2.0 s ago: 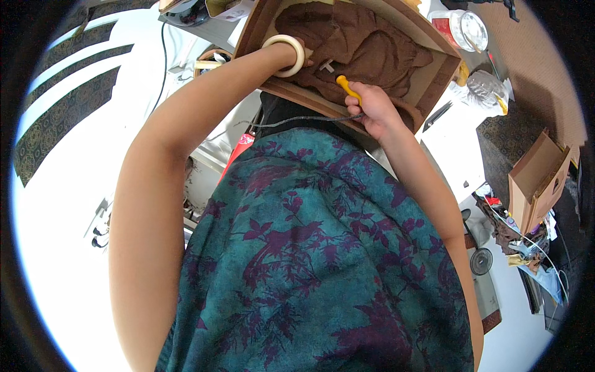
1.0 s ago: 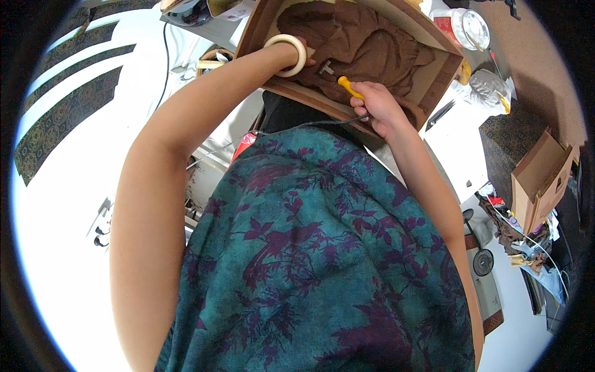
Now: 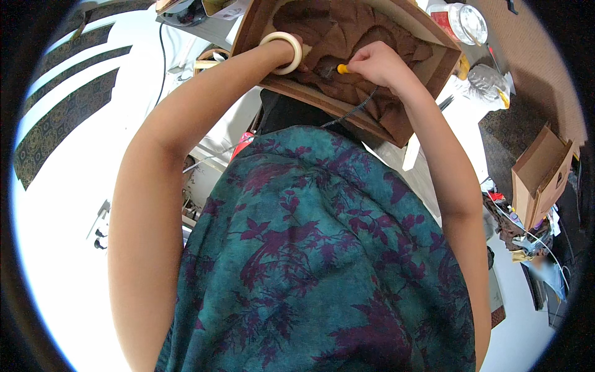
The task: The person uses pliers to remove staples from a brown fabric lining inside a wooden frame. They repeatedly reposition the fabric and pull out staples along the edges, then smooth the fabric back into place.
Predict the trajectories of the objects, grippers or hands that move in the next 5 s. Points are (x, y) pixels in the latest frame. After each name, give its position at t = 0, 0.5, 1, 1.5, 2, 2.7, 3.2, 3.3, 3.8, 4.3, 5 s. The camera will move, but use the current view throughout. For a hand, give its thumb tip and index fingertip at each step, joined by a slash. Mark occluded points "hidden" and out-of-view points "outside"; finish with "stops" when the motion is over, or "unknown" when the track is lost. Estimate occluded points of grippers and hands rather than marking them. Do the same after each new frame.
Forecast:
yellow-handled corded mini iron tool: (344, 69) (362, 70) (343, 35) (269, 8) (225, 1) stops
brown wooden box frame: (344, 54) (344, 54) (344, 54) (344, 54) (344, 54) (351, 41) (356, 44) (354, 43) (347, 40) (347, 33) (343, 13)
left hand: (302, 74)/(290, 54) (291, 70)/(288, 61) (253, 64)/(250, 52) (185, 92)/(180, 85) (172, 85)/(174, 78) (250, 58)/(243, 49) (245, 28)/(250, 24) (246, 15)/(251, 9) (279, 21)/outside outside outside
right hand: (345, 68)/(352, 67) (366, 69)/(373, 68) (357, 49)/(363, 50) (197, 6)/outside outside (433, 87)/(437, 93) (417, 112)/(418, 113) (408, 116)/(411, 118) (371, 118)/(381, 120) (413, 107)/(417, 105) (386, 94)/(388, 92)

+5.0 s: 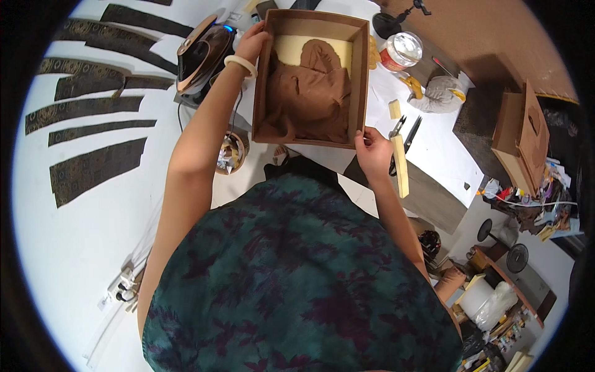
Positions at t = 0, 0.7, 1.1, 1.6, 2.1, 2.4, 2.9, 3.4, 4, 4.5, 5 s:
yellow-handled corded mini iron tool: (231, 84) (233, 82) (218, 97) (338, 77) (318, 80) (300, 91) (287, 97) (289, 101) (289, 111) (296, 117) (301, 108)
brown fabric lining: (307, 91) (307, 91) (307, 91) (307, 91) (307, 91) (336, 88) (344, 90) (345, 92) (343, 95) (336, 98) (318, 98)
left hand: (270, 35)/(270, 23) (232, 72)/(238, 79) (230, 102)/(237, 109) (261, 125)/(264, 115) (281, 116)/(272, 100) (269, 118)/(262, 109) (269, 118)/(261, 104) (267, 117)/(258, 105) (266, 118)/(259, 110) (260, 125)/(262, 121) (261, 130)/(265, 125)
right hand: (358, 131)/(360, 130) (328, 113)/(331, 102) (291, 114)/(290, 108) (340, 91)/(333, 97) (318, 83)/(328, 87) (299, 93)/(308, 95) (287, 103)/(293, 100) (289, 106)/(295, 102) (297, 116)/(294, 106) (302, 120)/(301, 110) (304, 107)/(307, 101)

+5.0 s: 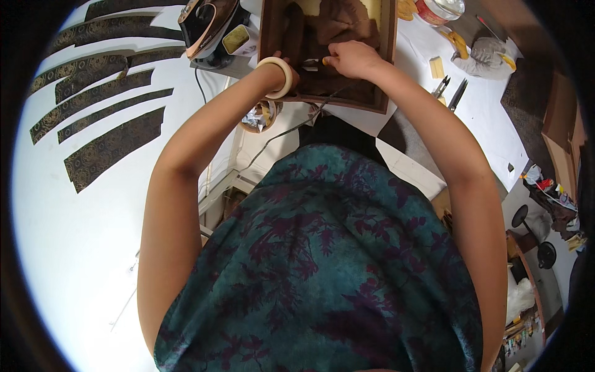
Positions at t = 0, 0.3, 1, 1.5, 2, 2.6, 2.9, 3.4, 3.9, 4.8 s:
yellow-handled corded mini iron tool: (325, 61) (330, 65) (342, 69) (335, 69) (346, 67) (337, 69) (335, 74) (337, 76) (336, 62) (329, 74)
left hand: (283, 87)/(289, 82) (280, 88)/(286, 82) (299, 99)/(301, 97) (304, 106)/(311, 102) (324, 112)/(318, 98) (330, 109)/(317, 98) (332, 107)/(319, 99) (326, 111)/(328, 103) (332, 108)/(317, 97) (332, 109)/(319, 99)
right hand: (329, 61)/(333, 54) (332, 64)/(339, 59) (342, 64)/(357, 66) (333, 60)/(345, 63) (344, 58)/(356, 62) (336, 61)/(348, 64) (336, 67)/(345, 70) (337, 70)/(347, 72) (341, 64)/(348, 60) (342, 74)/(331, 66)

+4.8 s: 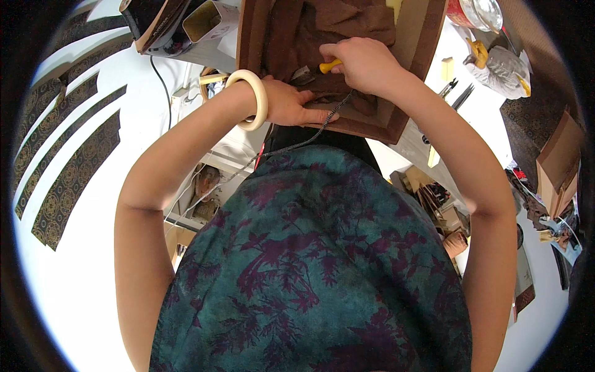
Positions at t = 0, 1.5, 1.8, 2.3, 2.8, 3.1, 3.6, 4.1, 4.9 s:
yellow-handled corded mini iron tool: (325, 68) (355, 74) (358, 73) (361, 50) (324, 91) (321, 72) (315, 47) (294, 45) (291, 67)
brown wooden box frame: (337, 52) (337, 52) (337, 52) (339, 27) (327, 36) (319, 36) (321, 38) (321, 48) (321, 48)
brown fabric lining: (321, 46) (325, 50) (326, 48) (306, 45) (306, 45) (306, 45) (295, 43) (295, 46) (292, 39)
left hand: (332, 123)/(309, 95) (331, 118)/(308, 99) (331, 118)/(307, 101) (280, 120)/(322, 104) (234, 102)/(262, 105) (224, 82)/(239, 71) (268, 89)/(262, 78) (278, 108)/(254, 89) (271, 109)/(249, 92)
right hand: (342, 70)/(330, 58) (367, 72)/(359, 65) (370, 70)/(360, 62) (372, 53)/(373, 44) (332, 94)/(338, 86) (331, 77)/(336, 68) (328, 51)/(325, 39) (307, 49)/(303, 38) (308, 72)/(294, 60)

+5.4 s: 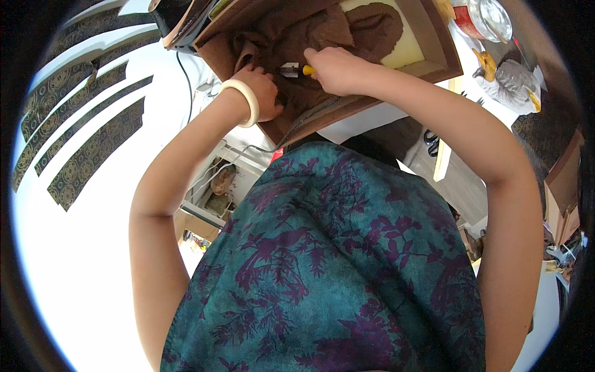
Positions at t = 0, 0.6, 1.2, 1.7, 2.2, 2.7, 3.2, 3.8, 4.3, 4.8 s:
yellow-handled corded mini iron tool: (308, 70) (309, 74) (308, 80) (314, 75) (319, 83) (323, 76) (321, 71) (315, 86) (310, 80) (321, 71)
left hand: (279, 106)/(262, 95) (279, 107)/(264, 91) (278, 106)/(264, 92) (279, 105)/(268, 92) (285, 109)/(274, 98) (289, 116)/(271, 103) (296, 118)/(279, 106) (289, 120)/(283, 110) (292, 122)/(277, 107) (296, 120)/(283, 107)
right hand: (324, 77)/(316, 63) (326, 80)/(313, 64) (326, 84)/(310, 69) (331, 78)/(317, 65) (338, 85)/(320, 75) (339, 79)/(329, 68) (339, 76)/(327, 64) (331, 89)/(315, 76) (325, 85)/(311, 72) (334, 74)/(326, 64)

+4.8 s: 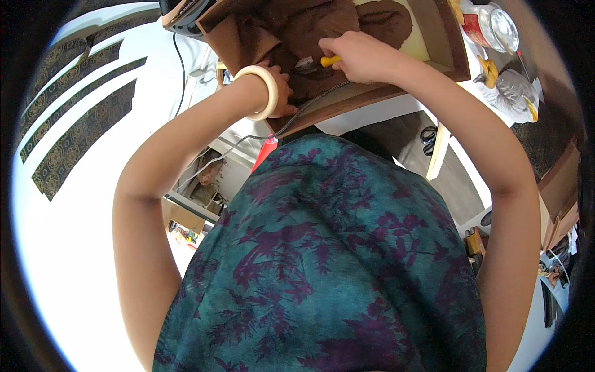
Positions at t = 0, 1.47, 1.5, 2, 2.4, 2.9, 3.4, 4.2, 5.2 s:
yellow-handled corded mini iron tool: (326, 61) (361, 44) (361, 46) (359, 53) (364, 52) (354, 49) (326, 66) (352, 60) (346, 40)
brown fabric lining: (309, 39) (319, 41) (320, 41) (317, 42) (314, 42) (316, 41) (307, 58) (324, 36) (319, 32)
left hand: (295, 110)/(281, 95) (284, 98)/(280, 87) (284, 98)/(279, 87) (286, 103)/(279, 95) (281, 101)/(278, 93) (297, 94)/(296, 77) (290, 105)/(288, 100) (298, 90)/(301, 80) (309, 80)/(319, 61)
right hand: (339, 66)/(332, 54) (374, 49)/(365, 37) (374, 48)/(364, 37) (378, 50)/(358, 42) (384, 45)/(360, 38) (366, 48)/(363, 40) (323, 50)/(320, 42) (353, 47)/(357, 40) (354, 47)/(357, 40)

